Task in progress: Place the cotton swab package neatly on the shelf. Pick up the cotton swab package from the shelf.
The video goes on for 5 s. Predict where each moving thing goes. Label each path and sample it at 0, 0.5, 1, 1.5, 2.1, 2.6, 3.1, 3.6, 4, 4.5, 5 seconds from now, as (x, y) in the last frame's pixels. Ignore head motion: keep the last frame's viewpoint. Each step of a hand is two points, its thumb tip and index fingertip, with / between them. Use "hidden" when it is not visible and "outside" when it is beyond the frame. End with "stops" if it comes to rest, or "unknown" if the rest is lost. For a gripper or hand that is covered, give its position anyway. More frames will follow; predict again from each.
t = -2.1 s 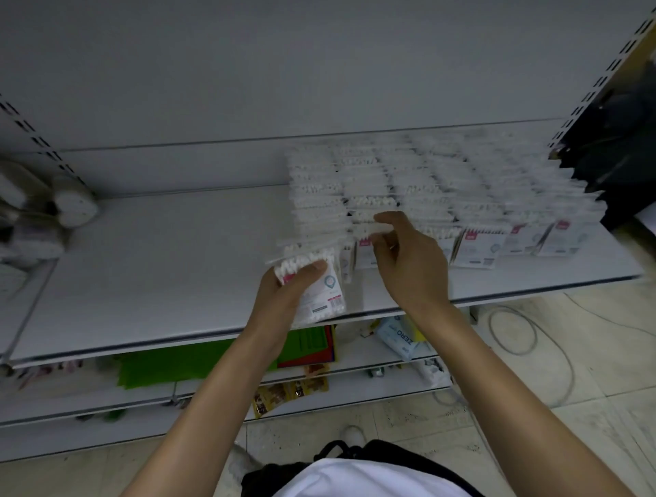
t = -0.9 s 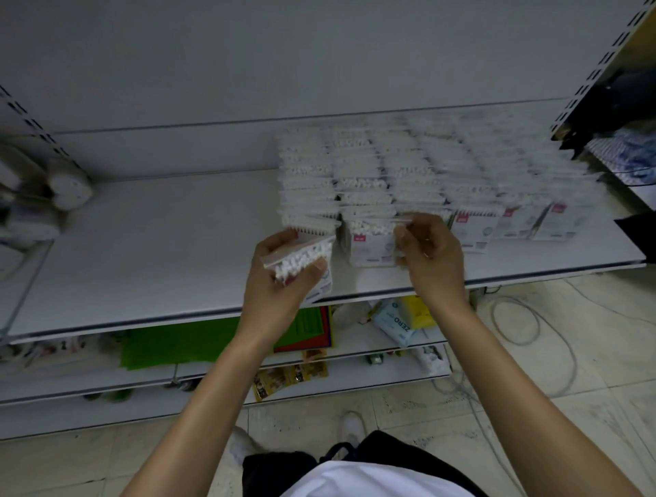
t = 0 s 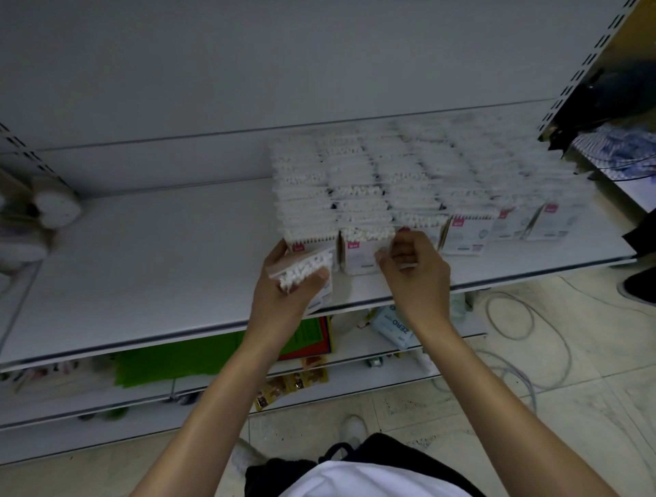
cotton swab pack: (305, 277) (278, 264) (265, 215) (240, 155) (252, 162) stops
left hand: (323, 273)/(300, 238) (305, 263)/(294, 242) (289, 217)/(237, 148) (226, 277)/(212, 262) (217, 277)/(212, 258) (64, 317)/outside outside outside outside outside outside
right hand: (380, 249)/(391, 240) (381, 252)/(402, 246) (263, 205)/(260, 198) (230, 133)/(232, 126) (246, 145)/(243, 124) (26, 254)/outside outside outside outside outside outside

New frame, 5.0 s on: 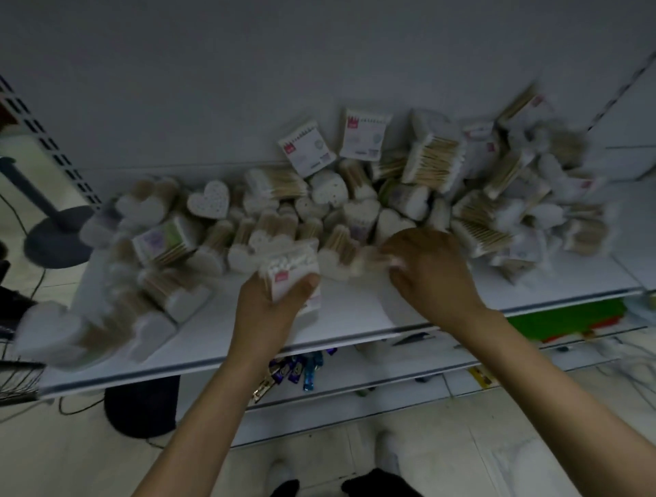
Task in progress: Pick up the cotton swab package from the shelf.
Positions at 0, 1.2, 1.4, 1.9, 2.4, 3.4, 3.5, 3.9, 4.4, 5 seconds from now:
cotton swab pack: (293, 279) (176, 316) (186, 299) (247, 272) (180, 275) outside outside outside (464, 262) (413, 238)
cotton swab pack: (381, 262) (206, 271) (155, 273) (170, 258) (185, 242) hidden hidden hidden (476, 238) (424, 217)
cotton swab pack: (306, 149) (301, 145) (291, 170) (270, 230) (215, 227) hidden hidden hidden (470, 220) (426, 202)
cotton swab pack: hidden hidden hidden (254, 164) (274, 160) outside outside outside (529, 212) (469, 189)
left hand: (315, 277)/(308, 260) (186, 320)/(201, 275) (172, 297)/(209, 256) (275, 261)/(271, 238) (176, 281)/(217, 230) outside outside outside (493, 235)/(453, 199) (425, 219)/(406, 187)
right hand: (396, 270)/(386, 255) (278, 175)/(274, 160) (303, 160)/(316, 169) (282, 236)/(289, 243) (283, 159)/(287, 132) outside outside outside (477, 174)/(472, 145) (453, 167)/(459, 150)

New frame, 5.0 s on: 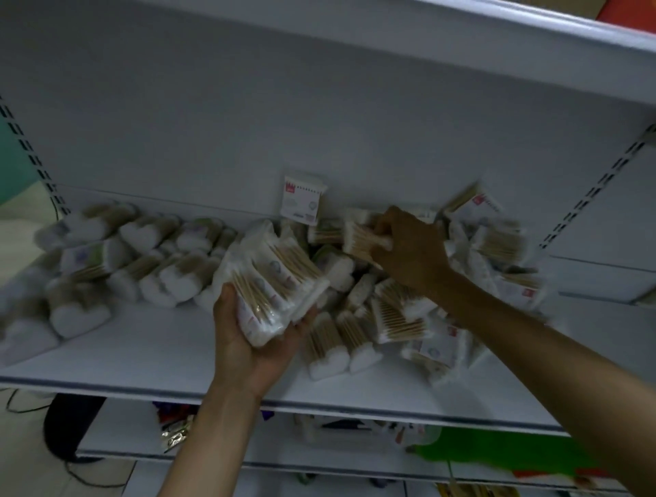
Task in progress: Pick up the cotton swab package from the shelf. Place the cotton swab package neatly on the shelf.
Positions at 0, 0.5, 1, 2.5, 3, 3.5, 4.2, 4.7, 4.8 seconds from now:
cotton swab pack: (252, 303) (236, 306) (213, 319) (393, 392) outside outside outside outside outside
cotton swab pack: (272, 285) (262, 290) (240, 299) (423, 377) outside outside outside outside outside
cotton swab pack: (289, 272) (283, 275) (263, 278) (450, 351) outside outside outside outside outside
cotton swab pack: (303, 266) (306, 269) (281, 269) (494, 364) outside outside outside outside outside
cotton swab pack: (366, 240) (360, 273) (334, 262) (460, 328) outside outside outside outside outside
cotton swab pack: (301, 200) (301, 200) (301, 200) (488, 311) outside outside outside outside outside
left hand: (243, 286)/(278, 254) (212, 272)/(253, 249) (214, 275)/(246, 256) (422, 381)/(428, 304) outside outside outside outside outside
right hand: (371, 246)/(379, 231) (356, 221)/(353, 246) (340, 254)/(343, 251) (483, 295)/(485, 269) outside outside outside outside outside

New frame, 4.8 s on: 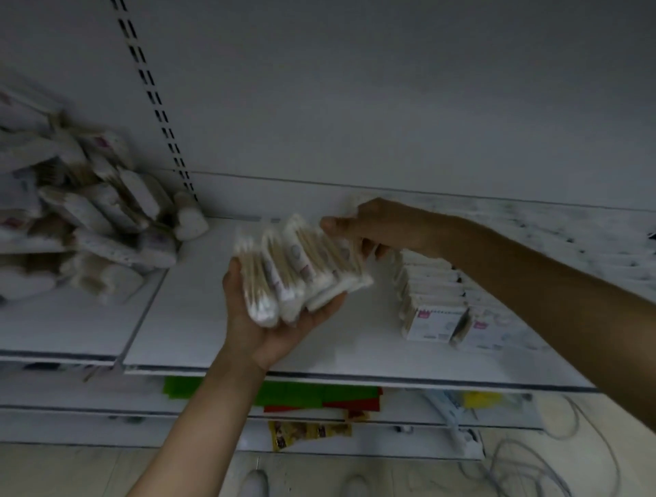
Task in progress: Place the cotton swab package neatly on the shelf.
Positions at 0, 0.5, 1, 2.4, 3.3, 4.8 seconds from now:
cotton swab pack: (256, 284) (261, 300) (247, 305) (286, 305) (299, 314) (342, 297)
cotton swab pack: (284, 276) (283, 295) (272, 299) (305, 300) (342, 299) (375, 260)
cotton swab pack: (311, 259) (302, 282) (293, 280) (328, 278) (366, 280) hidden
cotton swab pack: (333, 282) (315, 300) (310, 289) (366, 240) hidden hidden
cotton swab pack: (346, 258) (369, 212) (360, 229) (365, 216) hidden hidden
left hand: (267, 251)/(325, 244) (262, 274)/(304, 266) (243, 273)/(294, 260) (285, 291)/(311, 269) (315, 302)/(331, 287) (343, 299)/(339, 292)
right hand: (321, 218)/(334, 250) (378, 203)/(380, 192) (362, 215)/(364, 197) (371, 226)/(378, 213) (348, 259)/(353, 251) (365, 240)/(366, 227)

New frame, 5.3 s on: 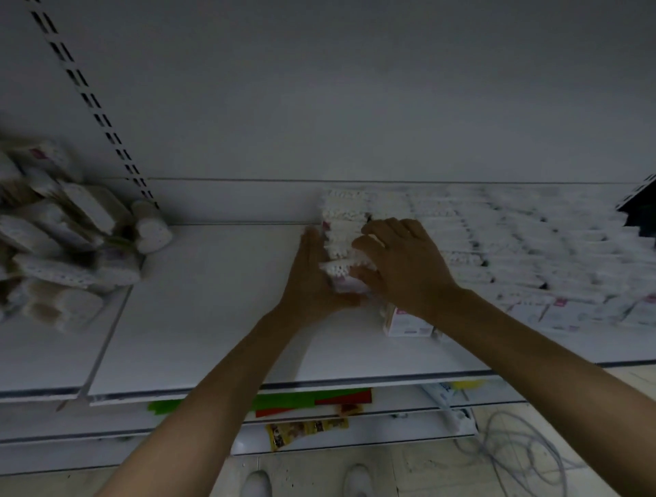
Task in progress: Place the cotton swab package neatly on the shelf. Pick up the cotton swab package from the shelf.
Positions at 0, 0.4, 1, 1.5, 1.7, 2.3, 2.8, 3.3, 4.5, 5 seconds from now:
cotton swab pack: (347, 276) (355, 267) (359, 282) hidden hidden hidden hidden hidden hidden hidden
left hand: (374, 297)/(317, 239) (389, 285)/(337, 225) (344, 297)/(280, 213) outside unknown
right hand: (360, 272)/(369, 254) (360, 260)/(355, 235) (343, 238)/(342, 186) outside outside outside outside outside outside outside

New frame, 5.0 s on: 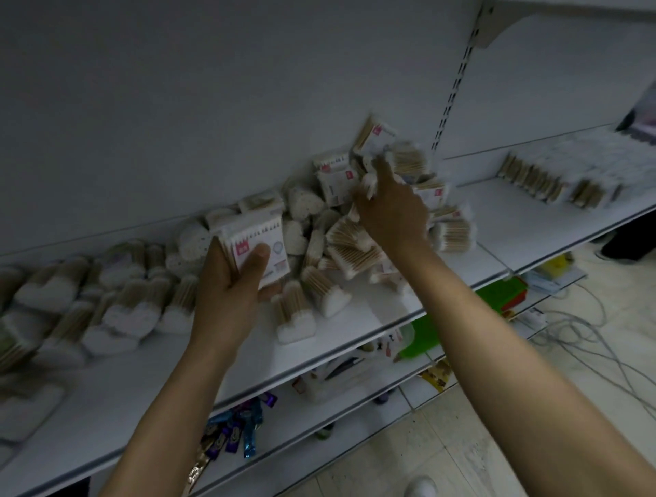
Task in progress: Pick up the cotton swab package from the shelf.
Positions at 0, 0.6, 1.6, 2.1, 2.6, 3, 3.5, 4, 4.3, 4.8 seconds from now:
cotton swab pack: (256, 249) (248, 252) (239, 269) (291, 277) (338, 278) (398, 255) (359, 281) (364, 258) (312, 288) (298, 294)
cotton swab pack: (371, 182) (265, 248) (239, 285) hidden hidden hidden (362, 268) (370, 244) (316, 272) (309, 282)
cotton swab pack: (348, 235) hidden (311, 220) (320, 254) (357, 272) (385, 273) (343, 304) (347, 281) (296, 311) (282, 316)
cotton swab pack: hidden hidden hidden hidden hidden hidden (354, 229) (371, 239) (322, 258) (323, 271)
cotton swab pack: (357, 260) (357, 260) (357, 260) (357, 260) (357, 260) (357, 260) (357, 260) (357, 260) (352, 257) (368, 218)
left hand: (262, 246)/(258, 227) (305, 263)/(273, 228) (223, 263)/(237, 251) (276, 252)/(312, 254) (362, 295)/(341, 255) (422, 265)/(401, 246) (380, 274)/(320, 254) (390, 264)/(343, 233) (307, 287)/(286, 256) (294, 288)/(296, 264)
right hand: (357, 186)/(373, 162) (252, 222)/(254, 204) (319, 199)/(325, 189) (354, 240)/(325, 239) (346, 257)/(335, 254) (455, 225)/(375, 209) (363, 224)/(337, 220) (344, 202)/(332, 208) (369, 283)/(344, 244) (363, 220)/(373, 219)

